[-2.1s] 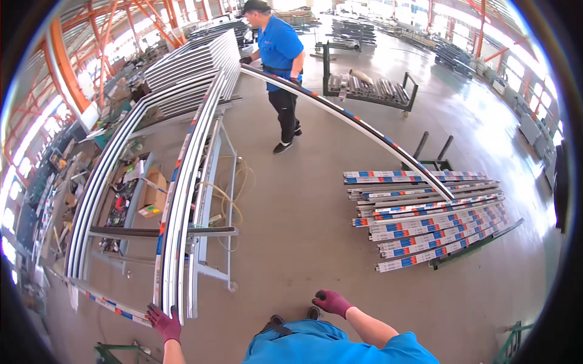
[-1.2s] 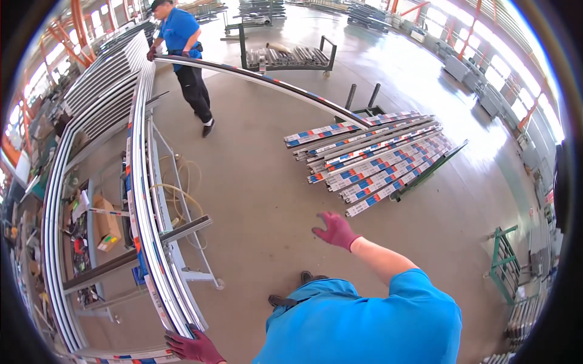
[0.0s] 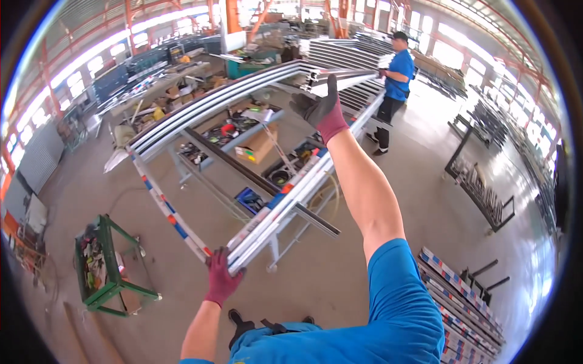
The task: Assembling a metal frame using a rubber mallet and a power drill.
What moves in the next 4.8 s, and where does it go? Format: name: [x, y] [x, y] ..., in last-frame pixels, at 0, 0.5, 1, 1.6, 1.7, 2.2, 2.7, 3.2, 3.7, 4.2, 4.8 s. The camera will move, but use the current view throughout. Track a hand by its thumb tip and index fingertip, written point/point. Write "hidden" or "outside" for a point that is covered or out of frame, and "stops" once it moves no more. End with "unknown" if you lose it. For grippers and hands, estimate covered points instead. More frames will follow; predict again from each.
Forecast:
long aluminum profile with printed film: [344, 80] [295, 88] [253, 123] [216, 140] [213, 139] [199, 137] [194, 147] [189, 148] [186, 151] [184, 154] [191, 160]
left hand: [242, 272]/[225, 250] [168, 274]/[160, 254] [188, 170]/[194, 170] [174, 176]/[175, 182] [171, 174]/[171, 178] [171, 153]/[176, 160] [170, 161]/[174, 166] [169, 161]/[172, 164] [169, 164]/[172, 170] [170, 168]/[172, 175] [173, 173]/[177, 183]
right hand: [334, 78]/[308, 84] [271, 106]/[262, 111] [226, 160]/[223, 173] [191, 169]/[185, 177] [189, 166]/[184, 173] [174, 164]/[172, 170] [166, 173]/[164, 180] [173, 182]/[178, 181] [163, 176]/[164, 173] [155, 185]/[158, 178] [186, 182]/[190, 183]

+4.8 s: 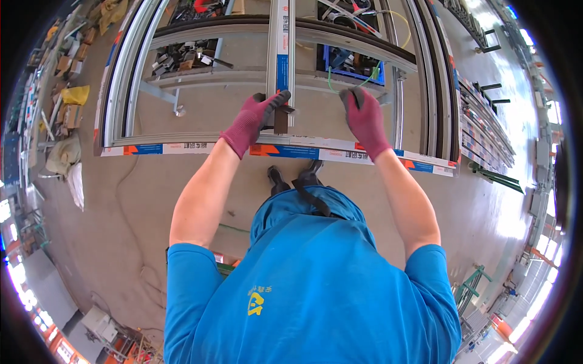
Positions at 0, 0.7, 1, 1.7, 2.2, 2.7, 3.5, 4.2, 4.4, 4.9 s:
long aluminum profile with printed film: [281, 53] [272, 61] [267, 49] outside [289, 4] [291, 19] [294, 12] stops
green cordless drill: hidden hidden hidden hidden [202, 302] [205, 304] [182, 294] [150, 278] [149, 270] [147, 270]
crumpled white wrapper: hidden hidden hidden hidden hidden [216, 282] [216, 282] [216, 282] [216, 275] [242, 316]
left hand: [285, 94]/[280, 105] [282, 108]/[274, 120] [275, 108]/[271, 116] [282, 114]/[283, 124] [290, 106]/[282, 113] [309, 129]/[303, 126] [343, 114]/[354, 94] [214, 283]/[221, 288] [223, 276]/[229, 278] [209, 276]/[211, 282]
right hand: [348, 94]/[348, 92] [358, 123]/[362, 123] [356, 121]/[362, 122] [382, 132]/[388, 136] [263, 238]/[264, 241] [213, 281]/[215, 285] [175, 277]/[182, 286] [151, 260]/[153, 261] [148, 254]/[150, 255] [146, 255]/[148, 256]

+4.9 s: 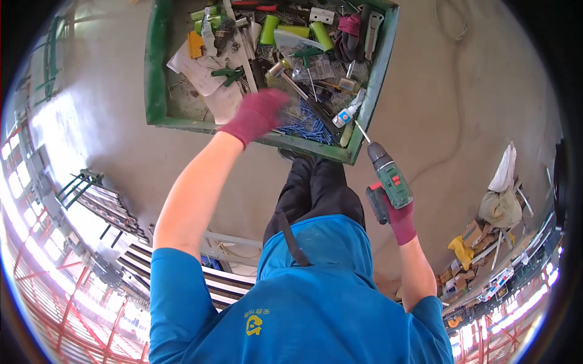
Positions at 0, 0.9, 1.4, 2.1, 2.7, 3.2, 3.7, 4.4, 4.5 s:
green cordless drill: [389, 180] [385, 180] [371, 181] [203, 300] [187, 333] [174, 319] [168, 284] [170, 280] [171, 280]
blue screw: hidden hidden [302, 106] [190, 234] [189, 272] [189, 288] [199, 281] [195, 291] [195, 292]
left hand: [282, 113]/[282, 95] [299, 116]/[297, 107] [301, 115]/[301, 108] [196, 235]/[187, 229] [210, 297]/[199, 296] [212, 313]/[200, 315] [202, 294]/[216, 286] [198, 298]/[211, 290] [200, 298]/[212, 291]
right hand: [382, 192]/[381, 185] [373, 189]/[378, 176] [366, 185]/[369, 177] [270, 254]/[233, 241] [215, 294]/[204, 284] [196, 282]/[194, 276] [196, 255]/[193, 253] [199, 269]/[192, 265] [199, 269]/[193, 265]

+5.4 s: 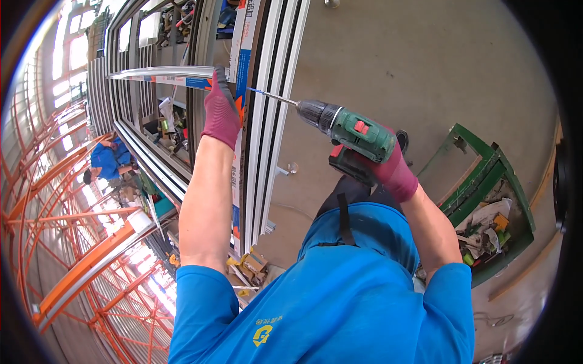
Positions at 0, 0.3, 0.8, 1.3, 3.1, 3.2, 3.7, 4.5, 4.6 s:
green cordless drill: [357, 136] [359, 131] [352, 123] [344, 124] [371, 165] [360, 177] [342, 181] [372, 144] [371, 139]
left hand: [217, 64]/[231, 78] [216, 65]/[232, 78] [218, 67]/[233, 78] [217, 71]/[234, 85] [213, 97]/[227, 90] [213, 114]/[211, 104] [228, 127]/[223, 106] [293, 96]/[293, 80] [293, 97]/[293, 80]
right hand: [350, 157]/[343, 130] [350, 150]/[345, 132] [347, 139]/[335, 106] [345, 137]/[329, 105] [364, 174]/[354, 153] [351, 188]/[341, 159] [327, 191]/[317, 165] [359, 161]/[356, 144] [359, 158]/[356, 139]

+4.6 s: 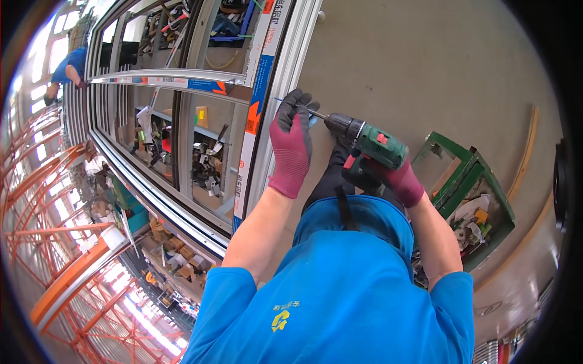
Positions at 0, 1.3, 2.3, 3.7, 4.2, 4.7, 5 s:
green cordless drill: [374, 148] [366, 139] [352, 136] [356, 146] [357, 144] [365, 138] [369, 127]
left hand: [302, 108]/[300, 91] [222, 76]/[225, 77] [224, 75]/[225, 80] [273, 102]/[286, 98] [267, 102]/[283, 96] [274, 95]/[292, 93] [279, 94]/[294, 90]
right hand: [363, 165]/[361, 149] [363, 151]/[353, 126] [347, 152]/[339, 118] [345, 158]/[343, 145] [346, 157]/[341, 149] [355, 152]/[351, 141] [362, 144]/[355, 132]

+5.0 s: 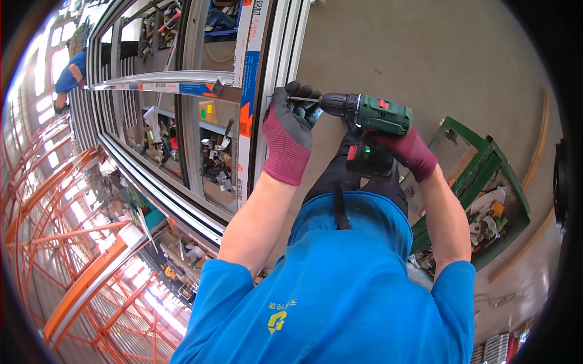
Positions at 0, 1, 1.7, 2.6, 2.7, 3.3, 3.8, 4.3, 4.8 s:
green cordless drill: [377, 120] [377, 120] [369, 123] [360, 141] [386, 148] [435, 208] [454, 239] [487, 176] [234, 77]
left hand: [277, 89]/[294, 84] [219, 74]/[221, 76] [219, 74]/[220, 78] [205, 69]/[215, 71] [200, 79]/[215, 73] [234, 93]/[242, 89] [235, 93]/[235, 82] [242, 90]/[248, 86] [248, 102]/[252, 100]
right hand: [369, 139]/[362, 126] [368, 138]/[361, 116] [367, 132]/[357, 105] [358, 149]/[351, 120] [373, 159]/[372, 132] [425, 218]/[443, 207] [448, 245]/[462, 236] [484, 193]/[484, 161] [252, 78]/[210, 58]

